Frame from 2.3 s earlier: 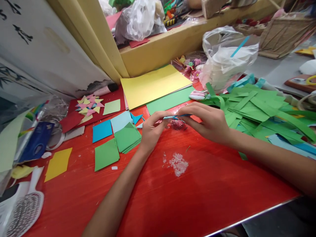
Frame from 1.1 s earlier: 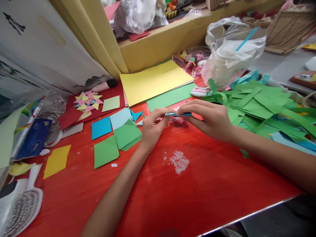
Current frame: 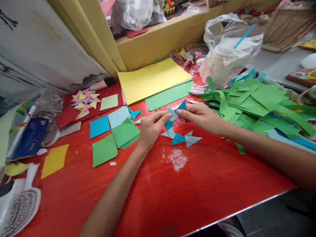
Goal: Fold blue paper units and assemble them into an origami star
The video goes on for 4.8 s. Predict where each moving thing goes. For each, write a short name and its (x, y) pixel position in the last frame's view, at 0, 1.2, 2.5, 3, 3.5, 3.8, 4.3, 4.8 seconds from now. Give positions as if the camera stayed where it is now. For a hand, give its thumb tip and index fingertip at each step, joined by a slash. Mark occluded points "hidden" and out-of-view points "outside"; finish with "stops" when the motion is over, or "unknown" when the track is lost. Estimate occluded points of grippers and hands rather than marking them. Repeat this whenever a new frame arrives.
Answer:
blue origami star ring: (179, 128) (179, 134) (176, 124) (174, 118) (173, 111) stops
light blue folded paper unit: (138, 121) (133, 125) (178, 105) (177, 101) (186, 94) (184, 101) (182, 104) (182, 104)
left hand: (171, 114)/(173, 117) (174, 117)/(171, 117) (170, 111)/(168, 113) (169, 111)/(164, 109) stops
right hand: (176, 112)/(187, 122) (142, 127)/(140, 123) (179, 104)/(175, 101) (178, 101)/(175, 98) (183, 99)/(180, 88) (180, 102)/(176, 101) (180, 104)/(174, 105) (181, 104)/(175, 104)

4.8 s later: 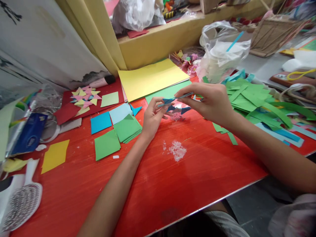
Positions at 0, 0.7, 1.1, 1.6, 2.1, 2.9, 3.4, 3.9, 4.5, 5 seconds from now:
blue origami star ring: (174, 107) (174, 107) (174, 107) (174, 108) (174, 109) (177, 119) (180, 122) (181, 123) (179, 125) (179, 117)
light blue folded paper unit: (184, 96) (185, 95) (184, 96) (183, 100) (182, 100) (181, 100) (180, 102) (177, 109) (176, 105) (175, 103)
dark blue folded paper unit: (136, 110) (136, 110) (136, 110) (136, 110) (136, 110) (136, 110) (136, 110) (136, 110) (137, 111) (181, 85)
left hand: (169, 104)/(167, 103) (171, 105)/(167, 103) (169, 106)/(166, 104) (168, 105)/(165, 103) (169, 105)/(166, 103) (171, 105)/(171, 113) (173, 106)/(172, 116) (175, 110)/(174, 117) (173, 112)/(169, 118) (171, 110)/(165, 116)
right hand: (181, 98)/(176, 99) (182, 97)/(175, 98) (182, 98)/(176, 98) (182, 101)/(175, 102) (180, 101)/(174, 102) (177, 100)/(178, 108) (174, 104)/(178, 112) (173, 100)/(176, 109) (135, 110)/(136, 111) (181, 81)/(174, 80)

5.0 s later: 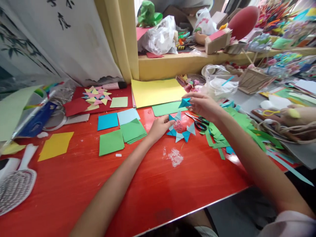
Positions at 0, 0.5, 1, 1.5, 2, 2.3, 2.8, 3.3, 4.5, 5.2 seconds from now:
blue origami star ring: (180, 128) (179, 127) (179, 128) (180, 128) (181, 127) (183, 121) (181, 119) (180, 119) (182, 124) (180, 114)
light blue folded paper unit: (179, 116) (177, 115) (178, 115) (177, 115) (178, 114) (176, 112) (176, 118) (175, 117) (177, 115) (171, 110)
dark blue folded paper unit: (185, 103) (182, 112) (183, 114) (189, 105) (191, 108) (198, 102) (193, 114) (190, 116) (188, 115) (179, 106)
left hand: (175, 121)/(169, 125) (174, 120)/(171, 120) (175, 121)/(171, 121) (175, 121)/(171, 120) (175, 120)/(170, 120) (175, 118)/(170, 116) (176, 119)/(178, 116) (175, 119)/(178, 116) (179, 118)/(179, 122) (172, 113)/(174, 112)
right hand: (186, 100)/(181, 98) (185, 110)/(183, 109) (181, 118)/(181, 114) (186, 109)/(193, 113) (187, 108)/(185, 106) (192, 105)/(192, 103) (190, 115)/(185, 115) (190, 116)/(183, 117) (183, 116)/(187, 127) (190, 109)/(184, 108)

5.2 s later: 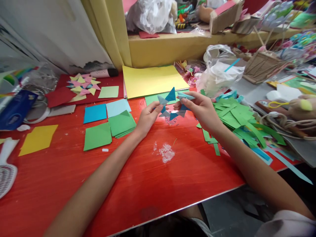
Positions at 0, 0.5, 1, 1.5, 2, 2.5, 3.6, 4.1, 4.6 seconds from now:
blue origami star ring: (173, 105) (171, 109) (170, 109) (170, 110) (169, 110) (170, 111) (170, 111) (171, 111) (172, 110)
dark blue folded paper unit: (171, 95) (165, 106) (165, 106) (165, 106) (164, 106) (165, 107) (165, 108) stops
left hand: (163, 104)/(166, 104) (165, 109)/(165, 107) (165, 109)/(164, 107) (165, 109)/(164, 107) (164, 109)/(165, 107) (166, 109)/(166, 108) stops
right hand: (183, 99)/(178, 99) (178, 108)/(173, 105) (179, 109)/(172, 107) stops

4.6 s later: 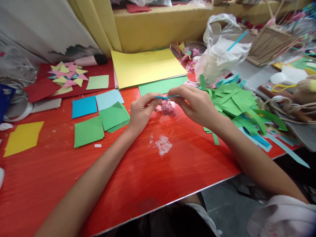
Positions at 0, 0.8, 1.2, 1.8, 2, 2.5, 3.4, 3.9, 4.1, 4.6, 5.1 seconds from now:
blue origami star ring: (167, 98) (168, 107) (167, 109) (167, 111) (167, 111) (165, 103) (169, 111) (167, 116) (167, 115) (166, 117) (161, 113)
dark blue folded paper unit: (161, 97) (162, 101) (159, 102) (161, 104) (161, 103) (162, 103) (161, 104) (162, 106) (161, 104) (160, 107) hidden
left hand: (162, 99)/(164, 97) (163, 101)/(163, 105) (161, 98)/(159, 109) (165, 100)/(160, 111) (166, 101)/(162, 109) (166, 105)/(169, 101) (163, 99)/(161, 106) (163, 100)/(161, 107) (163, 99)/(161, 106) (164, 103)/(158, 109) (158, 97)/(157, 101)
right hand: (173, 98)/(167, 97) (170, 99)/(166, 98) (168, 100)/(165, 101) (169, 103)/(165, 98) (169, 102)/(165, 92) (172, 102)/(168, 103) (165, 103)/(165, 98) (164, 104)/(168, 111) (164, 103)/(167, 110) (162, 104)/(165, 111) (165, 102)/(165, 105)

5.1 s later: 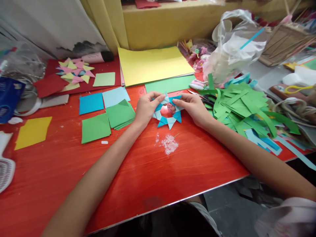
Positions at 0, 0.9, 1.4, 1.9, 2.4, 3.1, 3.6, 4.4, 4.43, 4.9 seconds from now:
blue origami star ring: (168, 111) (171, 116) (168, 116) (167, 112) (164, 106) (165, 109) (165, 111) (166, 112) (166, 112) (166, 105)
left hand: (166, 96)/(164, 100) (170, 101)/(166, 103) (168, 101)/(167, 102) (167, 96)/(164, 99) (163, 93)/(162, 96) (164, 95)/(163, 98) (165, 97)/(164, 97) (169, 97)/(165, 101) (169, 97)/(165, 102) (165, 93)/(162, 97)
right hand: (173, 101)/(172, 104) (173, 100)/(172, 101) (172, 103)/(171, 105) (171, 102)/(167, 98) (172, 102)/(170, 93) (173, 101)/(171, 91) (173, 102)/(170, 100) (171, 105)/(169, 98) (171, 105)/(169, 98) (174, 99)/(173, 91)

